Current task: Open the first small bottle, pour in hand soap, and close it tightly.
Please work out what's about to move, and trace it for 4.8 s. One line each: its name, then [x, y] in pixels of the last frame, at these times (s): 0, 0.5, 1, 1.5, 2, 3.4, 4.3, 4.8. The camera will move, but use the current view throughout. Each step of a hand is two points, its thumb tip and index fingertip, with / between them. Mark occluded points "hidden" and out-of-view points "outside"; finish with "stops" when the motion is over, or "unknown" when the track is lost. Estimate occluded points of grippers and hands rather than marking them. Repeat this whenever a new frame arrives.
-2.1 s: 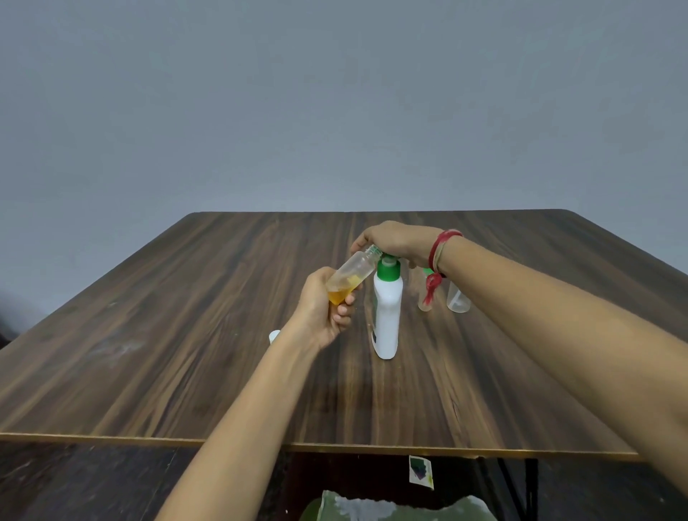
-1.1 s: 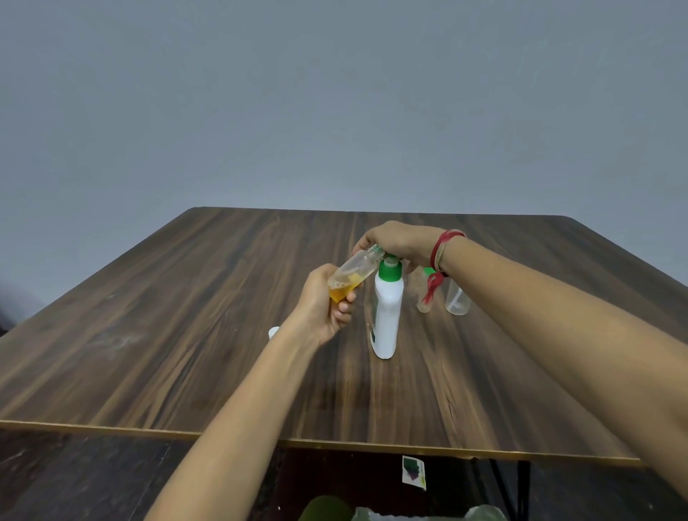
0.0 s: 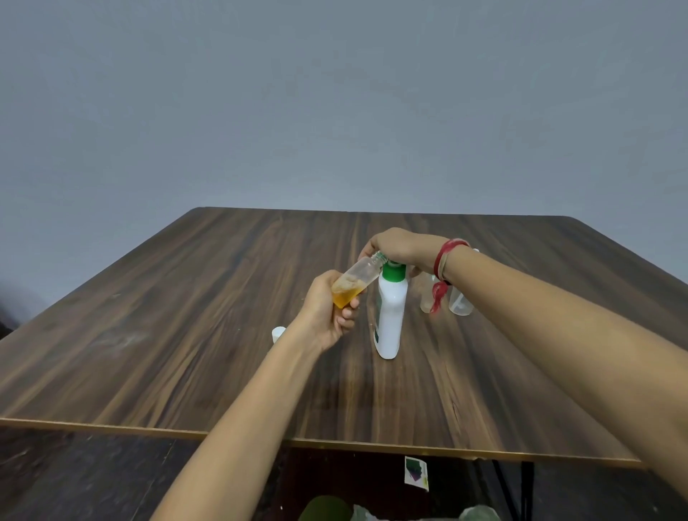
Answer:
left hand: [343, 285]/[358, 294] [343, 282]/[358, 292] [345, 281]/[359, 290] [345, 285]/[358, 294] [341, 279]/[354, 289] [349, 282]/[368, 294] [348, 277]/[369, 294] [339, 242]/[364, 278]
right hand: [385, 254]/[366, 269] [384, 254]/[367, 267] [382, 246]/[368, 259] [381, 251]/[365, 267] [380, 253]/[362, 263] [383, 246]/[364, 257] [381, 242]/[364, 247] [391, 254]/[365, 250]

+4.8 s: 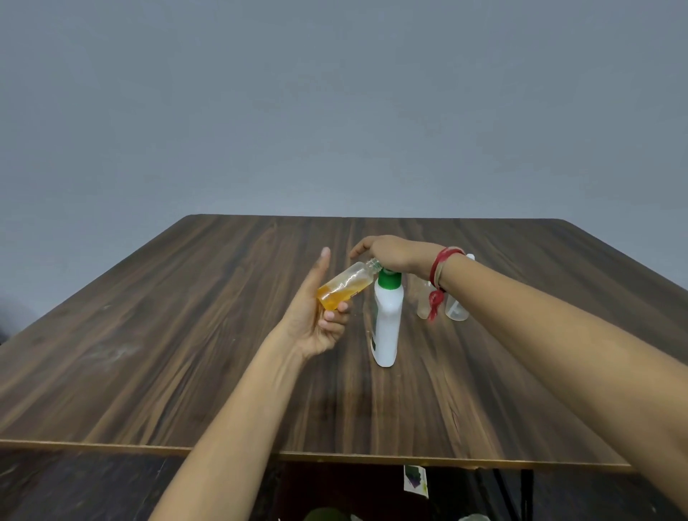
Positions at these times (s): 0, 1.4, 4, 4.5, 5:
left hand: [334, 250]/[360, 286] [332, 258]/[347, 285] [335, 268]/[352, 296] stops
right hand: [386, 260]/[360, 257] [372, 251]/[366, 253] [376, 255]/[367, 264] [374, 256]/[367, 257] [380, 257]/[371, 264]

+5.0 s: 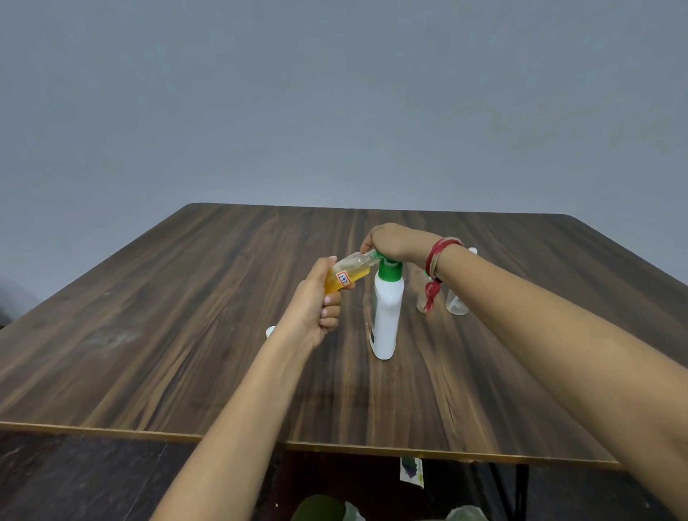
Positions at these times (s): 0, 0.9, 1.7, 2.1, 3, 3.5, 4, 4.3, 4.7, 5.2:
small clear cylindrical bottle with sticker: [348, 272] [349, 275] [352, 276] [352, 275] [354, 279] [353, 278] [359, 277] [352, 279] [334, 270] [205, 294]
left hand: [335, 258]/[350, 287] [335, 259]/[351, 288] [338, 264]/[355, 293] [338, 265]/[358, 294] [340, 268]/[359, 299] [340, 265]/[359, 297] [346, 265]/[367, 295] [339, 266]/[363, 294] [315, 261]/[350, 283] [200, 306]/[228, 293]
right hand: [381, 250]/[372, 256] [379, 251]/[371, 257] [374, 252]/[368, 252] [380, 248]/[374, 255] [382, 248]/[377, 257] [373, 249]/[367, 252] [385, 244]/[380, 253] [380, 234]/[371, 250] [374, 202]/[369, 230] [282, 300]/[265, 273]

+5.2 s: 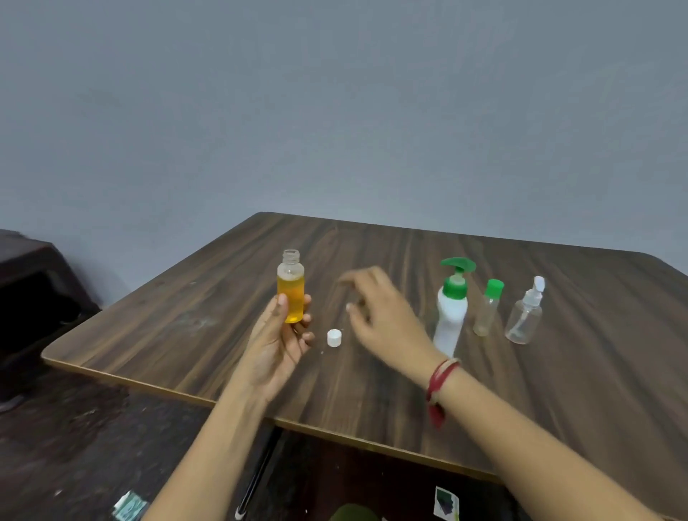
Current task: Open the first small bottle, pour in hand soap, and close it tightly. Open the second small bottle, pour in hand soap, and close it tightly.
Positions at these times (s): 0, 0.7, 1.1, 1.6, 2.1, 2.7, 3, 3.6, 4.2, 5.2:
small clear cylindrical bottle with sticker: [290, 289] [319, 311] [395, 338] [394, 352] [390, 354] [389, 354] [389, 354] [388, 354] [387, 353] [362, 305]
small white bottle cap: [334, 337] [377, 297] [409, 297] [400, 322] [392, 332] [390, 323] [390, 324] [390, 325] [386, 323] [355, 280]
left hand: [290, 298]/[305, 292] [331, 323]/[325, 311] [400, 350]/[387, 337] [390, 354]/[383, 345] [386, 353]/[379, 335] [386, 354]/[381, 342] [386, 354]/[380, 339] [386, 356]/[380, 350] [382, 356]/[377, 349] [352, 321]/[326, 296]
right hand: [351, 303]/[339, 277] [368, 299]/[362, 281] [403, 306]/[402, 294] [402, 322]/[389, 307] [368, 316]/[416, 319] [389, 336]/[386, 316] [364, 313]/[409, 323] [395, 332]/[376, 317] [386, 326]/[395, 326] [479, 322]/[498, 337]

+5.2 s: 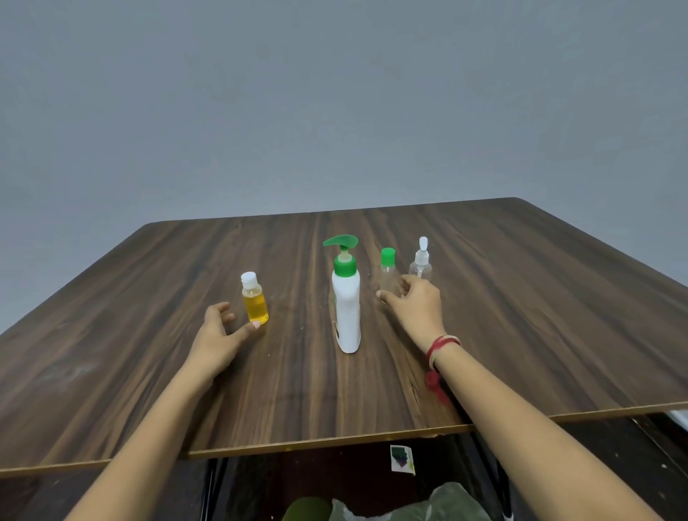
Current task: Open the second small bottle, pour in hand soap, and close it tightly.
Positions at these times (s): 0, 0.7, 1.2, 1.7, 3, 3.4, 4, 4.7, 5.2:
small clear flat bottle: [387, 284] [399, 308] [318, 373] [291, 357] [294, 355] [295, 352] [290, 349] [293, 349] [296, 289]
small green bottle cap: [388, 257] [401, 280] [315, 332] [289, 323] [288, 317] [239, 301] [242, 359] [239, 358] [236, 356]
left hand: [258, 321]/[228, 302] [269, 336]/[253, 312] [307, 340]/[310, 308] [299, 325]/[298, 302] [304, 317]/[307, 297] [265, 294]/[244, 290] [260, 354]/[254, 341] [312, 341]/[297, 321] [317, 271]/[315, 264]
right hand: [379, 291]/[399, 301] [395, 313]/[405, 310] [315, 380]/[313, 359] [297, 353]/[286, 330] [289, 349]/[290, 322] [291, 350]/[294, 339] [286, 351]/[291, 336] [300, 365]/[314, 317] [357, 185]/[357, 208]

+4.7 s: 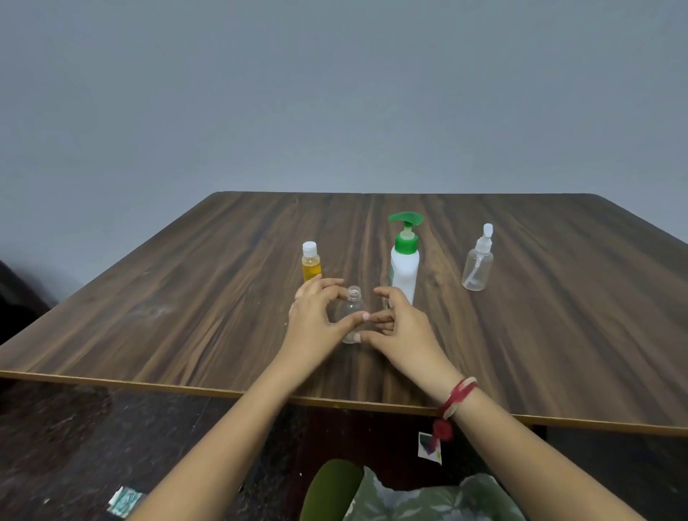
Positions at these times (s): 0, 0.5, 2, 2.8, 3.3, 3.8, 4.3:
small clear flat bottle: [351, 316] [362, 260] [362, 243] stops
left hand: [367, 313]/[353, 293] [381, 245]/[380, 238] [357, 227]/[362, 234] [376, 247]/[364, 229] [377, 252]/[363, 222] stops
right hand: [354, 333]/[370, 290] [429, 164]/[425, 187] [400, 225]/[379, 230] [395, 221]/[374, 229] [400, 229]/[377, 234] [393, 220]/[376, 230] [400, 229]/[382, 235]

